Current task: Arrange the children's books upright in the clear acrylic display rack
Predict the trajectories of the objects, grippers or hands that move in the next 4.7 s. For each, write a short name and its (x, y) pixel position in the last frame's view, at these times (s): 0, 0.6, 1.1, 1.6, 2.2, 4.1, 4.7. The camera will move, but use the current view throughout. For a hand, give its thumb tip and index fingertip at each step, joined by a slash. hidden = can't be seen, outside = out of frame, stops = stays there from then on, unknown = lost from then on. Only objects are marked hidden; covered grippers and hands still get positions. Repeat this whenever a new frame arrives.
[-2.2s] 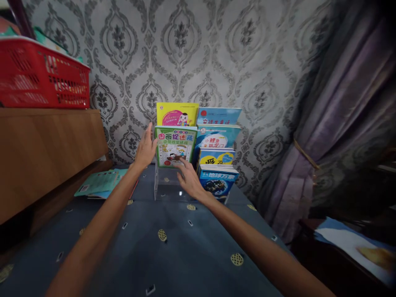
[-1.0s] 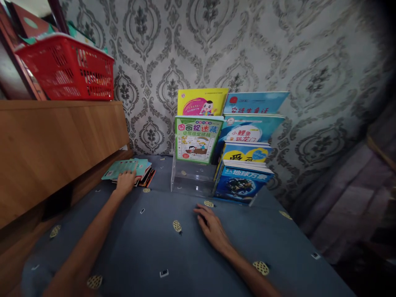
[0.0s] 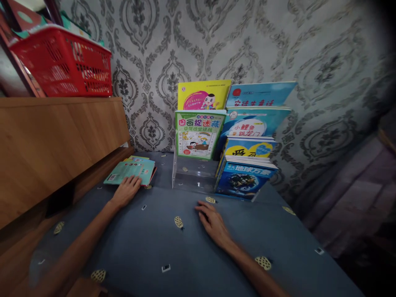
teal and white Journey to the West book: (131, 172) (130, 170) (134, 184) (155, 212) (185, 229) (287, 261) (295, 287)
left hand: (138, 186)/(141, 182) (130, 177)/(138, 168) (137, 196)/(149, 183) (165, 228)/(172, 215) (191, 246)/(194, 233) (227, 237)/(243, 228) (237, 240)/(236, 225)
right hand: (200, 213)/(193, 209) (200, 214)/(192, 210) (199, 214)/(192, 211) (198, 212)/(191, 208) (202, 216)/(195, 208) (239, 238)/(235, 218) (278, 254)/(280, 236)

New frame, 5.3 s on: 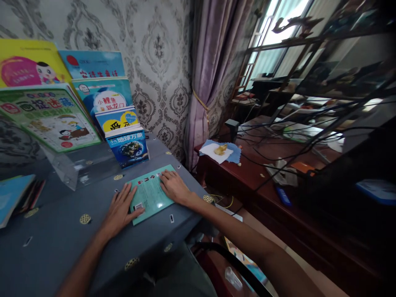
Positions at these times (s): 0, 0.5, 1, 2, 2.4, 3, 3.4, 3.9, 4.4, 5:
teal and white Journey to the West book: (153, 192) (157, 189) (156, 189) (156, 189) (156, 190) (156, 190) (156, 191) (157, 198) (155, 191) (148, 177)
left hand: (141, 206)/(137, 187) (136, 207)/(139, 198) (134, 207)/(138, 199) (121, 196)/(131, 184) (121, 195)/(131, 186) (122, 195)/(131, 187) (136, 199)/(139, 193) (155, 222)/(156, 204) (134, 208)/(140, 205) (122, 181)/(131, 190)
right hand: (159, 185)/(158, 180) (136, 196)/(123, 190) (146, 183)/(149, 172) (131, 204)/(122, 201) (136, 226)/(124, 222) (155, 211)/(147, 196) (162, 180)/(158, 173) (165, 193)/(165, 178) (182, 174)/(171, 181) (164, 174)/(160, 169)

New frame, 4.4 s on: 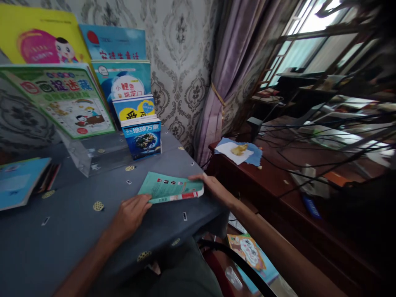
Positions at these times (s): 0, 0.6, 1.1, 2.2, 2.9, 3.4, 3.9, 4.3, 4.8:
teal and white Journey to the West book: (170, 187) (164, 172) hidden (174, 188) (173, 188) (171, 187) stops
left hand: (149, 203)/(154, 200) (139, 174)/(145, 184) (144, 184)/(144, 191) (145, 180)/(148, 173) (165, 167)/(169, 162) (164, 167)/(170, 163) (164, 167)/(169, 164) (163, 167)/(169, 163) (157, 185)/(155, 174)
right hand: (201, 172)/(186, 178) (182, 170)/(176, 164) unknown

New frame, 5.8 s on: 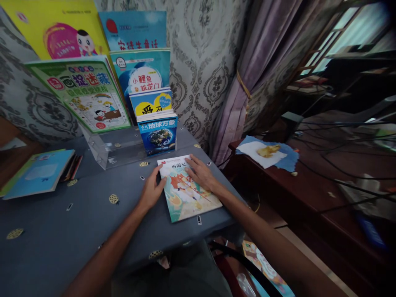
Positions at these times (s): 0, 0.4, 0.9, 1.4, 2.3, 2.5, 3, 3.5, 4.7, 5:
teal and white Journey to the West book: (187, 186) (187, 186) (185, 184) (185, 185) (184, 185) (184, 186) (182, 188) (172, 188) stops
left hand: (166, 177)/(163, 165) (164, 173)/(161, 168) (162, 173)/(158, 165) (166, 179)/(163, 165) (174, 186)/(172, 174) (174, 186)/(171, 175) (174, 181)/(173, 171) (164, 183)/(164, 173) (173, 169)/(175, 164) (179, 168)/(181, 164)
right hand: (185, 168)/(184, 159) (186, 167)/(186, 155) (191, 161)/(191, 151) (191, 162)/(190, 163) (190, 165)/(188, 163) (193, 164)/(191, 158) (191, 164)/(190, 158) (183, 165)/(180, 160) (187, 159)/(179, 156) (189, 156)/(181, 154)

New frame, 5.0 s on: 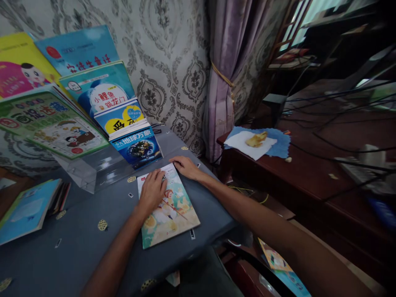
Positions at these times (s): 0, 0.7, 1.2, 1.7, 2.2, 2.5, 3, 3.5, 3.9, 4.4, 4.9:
teal and white Journey to the West book: (164, 204) (141, 208) (142, 209) (143, 209) (143, 209) (142, 210) (140, 208) (139, 209) (139, 204) stops
left hand: (165, 179)/(167, 173) (181, 196)/(175, 188) (175, 198)/(174, 193) (172, 196)/(174, 193) (173, 197)/(175, 193) (176, 199)/(174, 194) (174, 206)/(172, 194) (140, 236)/(145, 214) (151, 242)/(151, 216) (159, 236)/(160, 218) (155, 233)/(159, 219)
right hand: (175, 163)/(167, 162) (170, 177)/(162, 176) (178, 181)/(170, 178) (178, 181)/(170, 178) (178, 179)/(170, 176) (177, 182)/(169, 181) (176, 199)/(175, 200) (171, 187)/(169, 189) (161, 176)/(158, 178) (162, 180)/(155, 179) (161, 206)/(151, 208)

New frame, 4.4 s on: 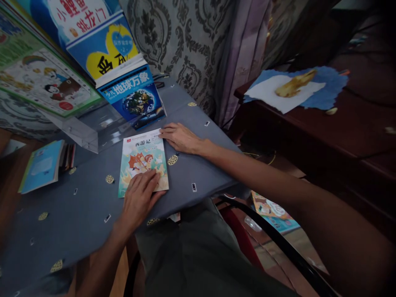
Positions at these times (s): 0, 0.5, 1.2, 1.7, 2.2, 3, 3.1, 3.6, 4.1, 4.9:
left hand: (163, 189)/(163, 174) (158, 186)/(162, 175) (156, 186)/(162, 175) (159, 189)/(161, 175) (152, 190)/(167, 179) (146, 207)/(162, 188) (147, 208)/(162, 187) (152, 205)/(166, 186) (157, 204)/(167, 186) (130, 162)/(129, 153)
right hand: (165, 139)/(158, 139) (164, 163)/(154, 166) (167, 170)/(156, 176) (172, 196)/(162, 195) (173, 198)/(166, 198) (172, 197)/(159, 191) (170, 195)/(159, 189) (164, 169)/(157, 160) (158, 144)/(155, 134) (157, 149)/(155, 137)

